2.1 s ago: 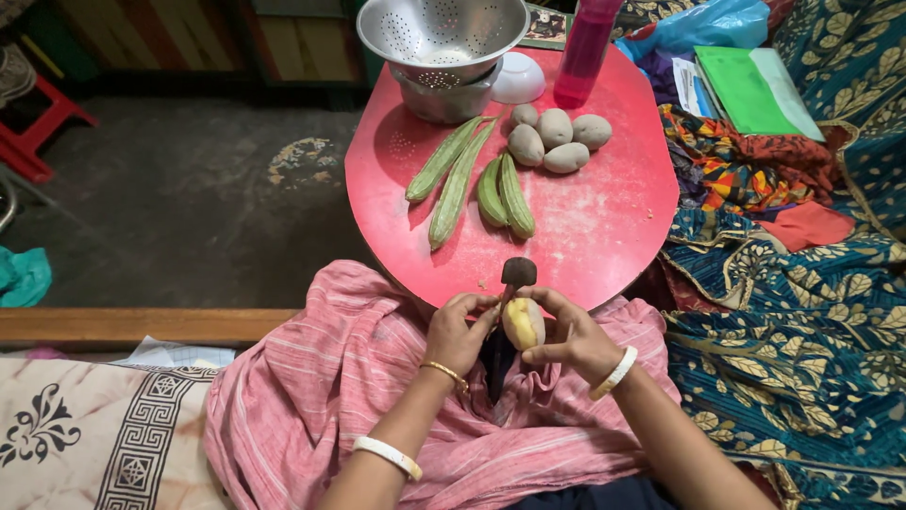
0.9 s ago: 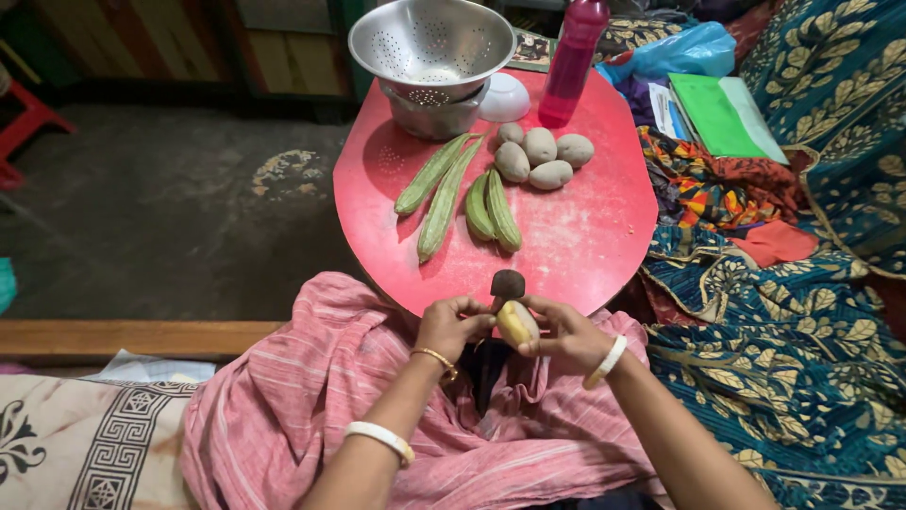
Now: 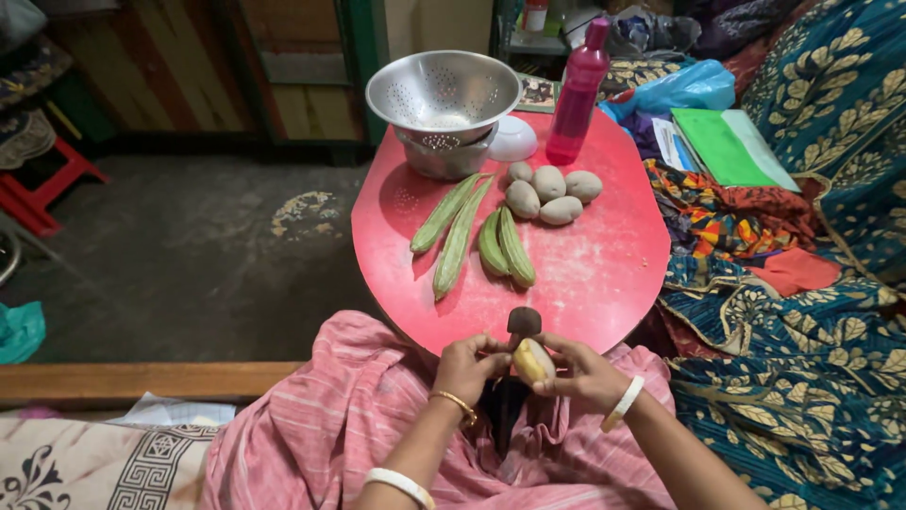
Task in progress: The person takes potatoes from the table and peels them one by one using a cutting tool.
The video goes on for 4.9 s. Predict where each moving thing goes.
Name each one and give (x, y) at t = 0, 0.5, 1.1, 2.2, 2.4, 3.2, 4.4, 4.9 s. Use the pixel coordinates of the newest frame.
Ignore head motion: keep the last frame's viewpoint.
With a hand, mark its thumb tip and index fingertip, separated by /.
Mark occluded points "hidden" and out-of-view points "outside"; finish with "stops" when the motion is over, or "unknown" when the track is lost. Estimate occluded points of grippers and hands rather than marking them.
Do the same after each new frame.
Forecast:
left hand: (508, 360)/(508, 352) (506, 349)/(506, 347) (504, 340)/(502, 338) (507, 358)/(507, 349) (512, 356)/(511, 351) (501, 365)/(501, 360) (500, 358)/(501, 355) (503, 384)/(494, 388)
right hand: (537, 388)/(520, 342) (533, 381)/(525, 336) (521, 372)/(518, 333) (518, 377)/(533, 332) (520, 369)/(539, 331) (504, 370)/(537, 336) (502, 361)/(548, 340) (533, 392)/(530, 339)

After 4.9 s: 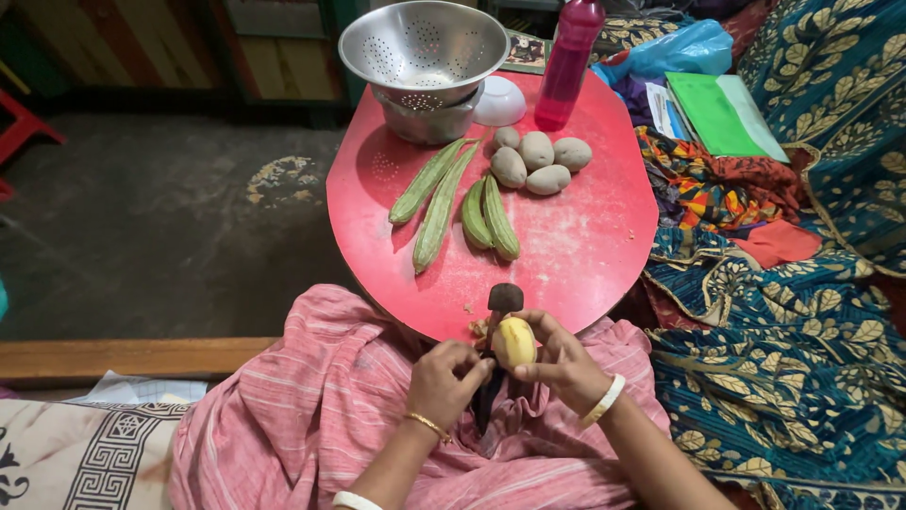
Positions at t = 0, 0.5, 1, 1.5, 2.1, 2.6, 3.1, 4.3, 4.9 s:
left hand: (487, 363)/(478, 368) (495, 355)/(489, 334) (492, 349)/(488, 334) (492, 350)/(488, 332) (485, 335)/(485, 325) (482, 350)/(478, 326) (481, 360)/(471, 363) (489, 344)/(492, 335) (489, 342)/(490, 331)
right hand: (518, 371)/(516, 316) (510, 379)/(504, 320) (498, 367)/(502, 319) (495, 370)/(503, 315) (488, 355)/(517, 314) (502, 357)/(530, 311) (506, 365)/(521, 315) (517, 381)/(501, 324) (515, 379)/(500, 324)

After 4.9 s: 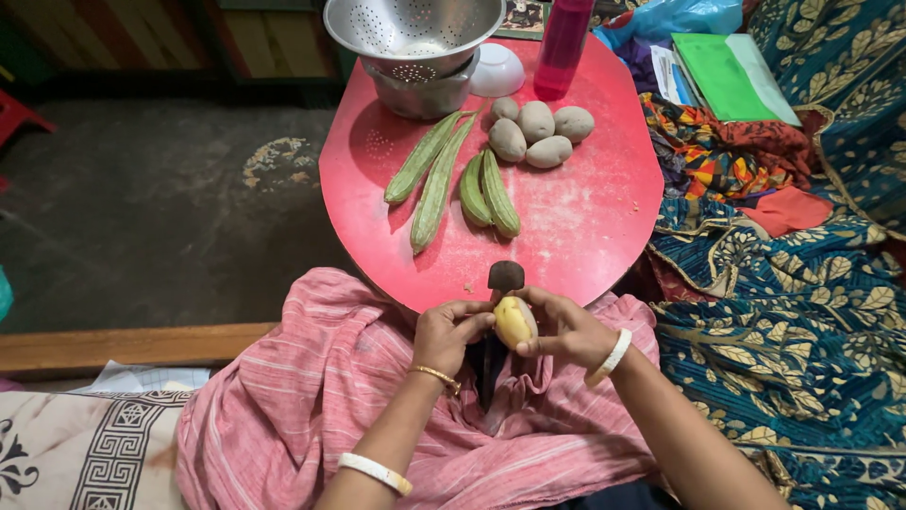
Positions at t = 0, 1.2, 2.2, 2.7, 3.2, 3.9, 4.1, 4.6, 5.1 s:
right hand: (517, 352)/(501, 299) (506, 334)/(511, 291) (492, 324)/(524, 286) (490, 315)/(532, 283) (486, 318)/(532, 290) (498, 318)/(530, 290) (514, 330)/(519, 288) (520, 352)/(504, 296) (521, 345)/(500, 298)

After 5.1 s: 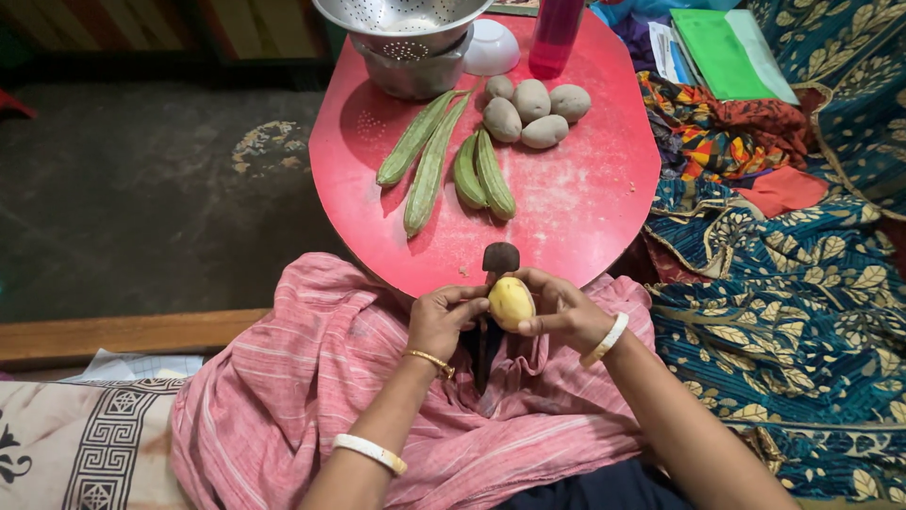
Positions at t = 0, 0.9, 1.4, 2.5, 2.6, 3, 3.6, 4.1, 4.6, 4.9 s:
right hand: (522, 329)/(500, 283) (504, 317)/(509, 273) (500, 313)/(518, 270) (487, 304)/(538, 282) (488, 299)/(540, 279) (505, 302)/(532, 268) (527, 328)/(509, 277) (525, 326)/(504, 277) (513, 320)/(510, 273) (508, 319)/(513, 272)

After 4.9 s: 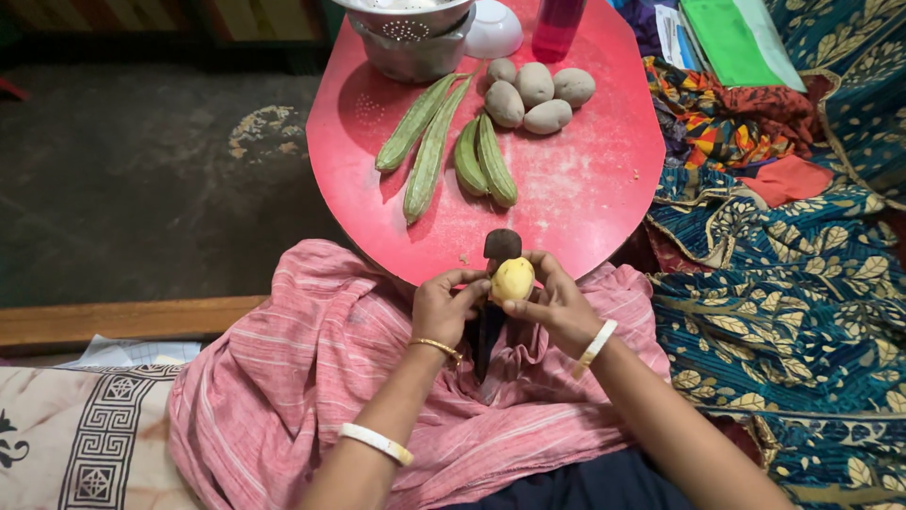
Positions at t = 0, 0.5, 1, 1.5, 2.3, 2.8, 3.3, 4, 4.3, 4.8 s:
left hand: (485, 284)/(486, 276) (484, 288)/(484, 276) (484, 285)/(485, 276) (483, 284)/(484, 275) (481, 299)/(479, 300) (489, 295)/(482, 284) (490, 287)/(488, 278) (487, 289)/(488, 279) (483, 284)/(484, 274) (481, 283)/(483, 273)
right hand: (508, 307)/(514, 260) (502, 302)/(522, 256) (493, 297)/(530, 267) (492, 291)/(531, 265) (539, 307)/(521, 263) (532, 323)/(509, 267) (524, 309)/(508, 262) (518, 309)/(510, 267) (509, 298)/(509, 258) (501, 303)/(516, 267)

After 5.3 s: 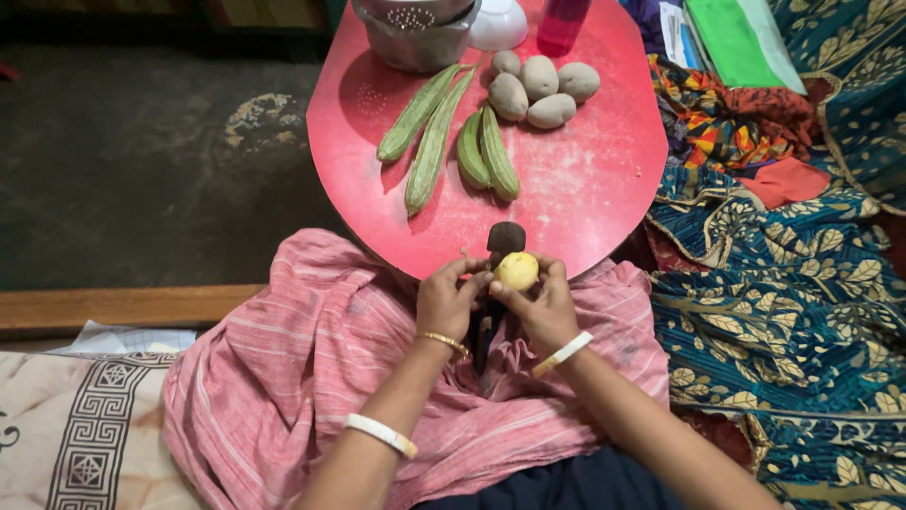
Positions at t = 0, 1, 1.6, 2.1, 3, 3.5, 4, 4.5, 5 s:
left hand: (488, 273)/(487, 265) (493, 293)/(488, 282) (493, 291)/(491, 278) (494, 293)/(496, 277) (486, 275)/(482, 270) (486, 289)/(473, 297) (487, 276)/(490, 270) (488, 271)/(489, 268) (491, 272)/(492, 262)
right hand: (497, 283)/(524, 254) (545, 303)/(514, 262) (515, 302)/(514, 257) (512, 305)/(518, 265) (503, 274)/(521, 248) (548, 260)/(521, 253) (527, 309)/(510, 256) (518, 304)/(508, 255) (511, 298)/(510, 252)

